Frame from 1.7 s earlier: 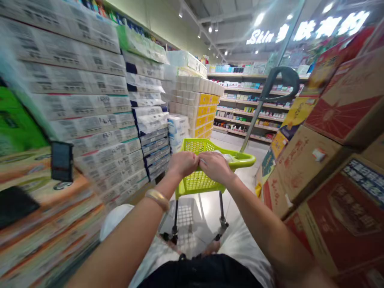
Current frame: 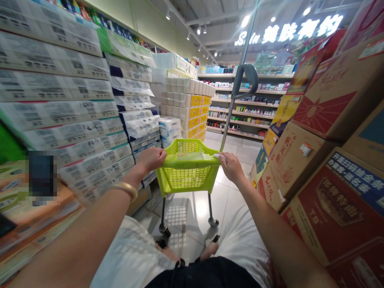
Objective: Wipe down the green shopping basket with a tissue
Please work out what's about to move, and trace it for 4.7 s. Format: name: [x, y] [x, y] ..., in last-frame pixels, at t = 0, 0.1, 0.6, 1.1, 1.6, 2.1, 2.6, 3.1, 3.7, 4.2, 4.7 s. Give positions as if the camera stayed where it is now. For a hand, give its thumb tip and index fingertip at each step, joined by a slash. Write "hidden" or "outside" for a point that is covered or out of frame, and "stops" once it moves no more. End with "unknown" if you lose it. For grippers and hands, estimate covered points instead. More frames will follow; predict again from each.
green shopping cart: [189, 168] [186, 168] [175, 168] [176, 169] [179, 171] [182, 173] [190, 177] stops
white tissue: [217, 156] [215, 158] [192, 168] [196, 172] [207, 169] [197, 150] [198, 151] [193, 150] [191, 157] [195, 142] [192, 136]
left hand: [164, 153]/[163, 160] [160, 153]/[159, 160] [143, 147]/[145, 146] [191, 165]/[187, 173] [190, 174]/[183, 183] [178, 173]/[173, 183] [178, 160]/[183, 160] [187, 160]/[192, 148] [180, 161]/[186, 150] [184, 163]/[189, 147] [185, 165]/[191, 154]
right hand: [220, 156]/[215, 155] [217, 158]/[212, 157] [193, 172]/[187, 165] [200, 180]/[193, 170] [215, 161]/[206, 160] [203, 136]/[193, 141] [201, 138]/[193, 139] [191, 153]/[193, 144] [194, 143]/[184, 144] [192, 146]/[191, 140] [190, 139]/[191, 134]

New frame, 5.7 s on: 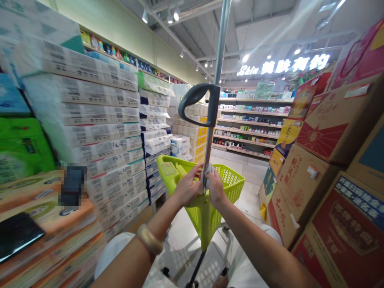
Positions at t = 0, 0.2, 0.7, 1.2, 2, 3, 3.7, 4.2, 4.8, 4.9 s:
green shopping cart: [205, 196] [205, 196] [205, 195] [208, 198] [209, 196] [204, 192] [203, 188] [200, 182] [197, 177] [198, 176]
white tissue: [208, 173] [209, 145] [216, 95] [198, 89] [208, 135] [207, 185] [206, 196] [201, 189] [195, 188] [190, 188]
left hand: [200, 181]/[204, 163] [199, 166]/[195, 142] [188, 129]/[185, 107] [190, 125]/[188, 107] [188, 115]/[187, 112] [209, 181]/[210, 178] [208, 184]/[209, 179] [199, 178]/[200, 174] [191, 175]/[192, 173] [190, 175]/[192, 173]
right hand: [206, 173]/[203, 168] [209, 143]/[208, 139] [213, 98]/[216, 84] [179, 114]/[157, 97] [210, 126]/[205, 130] [202, 190]/[197, 181] [207, 201]/[201, 189] [202, 196]/[196, 184] [197, 194]/[192, 182] [192, 195]/[187, 182]

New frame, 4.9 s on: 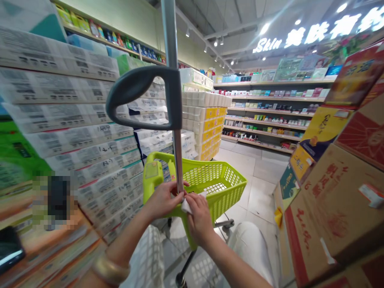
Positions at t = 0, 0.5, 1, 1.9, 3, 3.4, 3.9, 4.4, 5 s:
green shopping cart: [196, 192] [198, 184] [190, 185] [191, 189] [201, 220] stops
white tissue: [187, 205] [193, 202] [192, 200] [191, 196] [187, 212] [187, 219] [185, 220] [188, 239] [183, 223]
left hand: [185, 193]/[188, 187] [181, 191]/[184, 192] [182, 188]/[186, 189] [185, 183]/[184, 186] [178, 205]/[171, 216] [177, 207]/[169, 219] [182, 219]/[180, 215] [181, 222]/[180, 217] [181, 212]/[179, 215]
right hand: [189, 213]/[183, 198] [193, 210]/[187, 195] [193, 205]/[189, 193] [193, 202]/[188, 190] [188, 221]/[185, 206] [189, 227]/[183, 216] [180, 225]/[185, 207] [183, 231]/[181, 229] [184, 227]/[181, 214]

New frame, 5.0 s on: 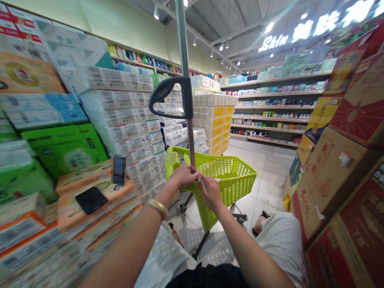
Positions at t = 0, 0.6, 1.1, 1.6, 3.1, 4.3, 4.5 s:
white tissue: [201, 181] [212, 177] [212, 177] [209, 176] [211, 181] [206, 181] [206, 179]
right hand: [202, 182]/[199, 176] [211, 179]/[212, 171] [212, 183]/[210, 174] [210, 177]/[208, 173] [211, 185]/[206, 178] [206, 176]/[202, 179] [209, 178]/[204, 177]

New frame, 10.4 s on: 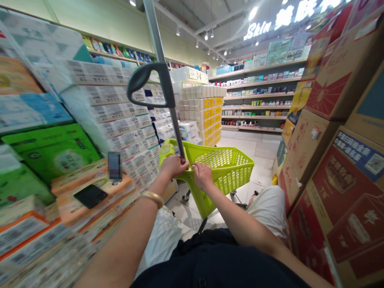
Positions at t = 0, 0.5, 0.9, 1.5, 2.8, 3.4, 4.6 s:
white tissue: [194, 168] [195, 168] [202, 168] [198, 168] [194, 168] [199, 168] [206, 169]
left hand: [188, 161]/[183, 169] [188, 162]/[183, 169] [188, 162]/[183, 169] [188, 162]/[183, 169] [187, 162]/[182, 169] [187, 161]/[182, 169] [181, 162]/[173, 151]
right hand: [196, 166]/[194, 166] [196, 167]/[193, 165] [202, 167]/[199, 166] [197, 167]/[194, 165] [195, 169]/[192, 166] [200, 168]/[197, 166] [205, 170]/[203, 168]

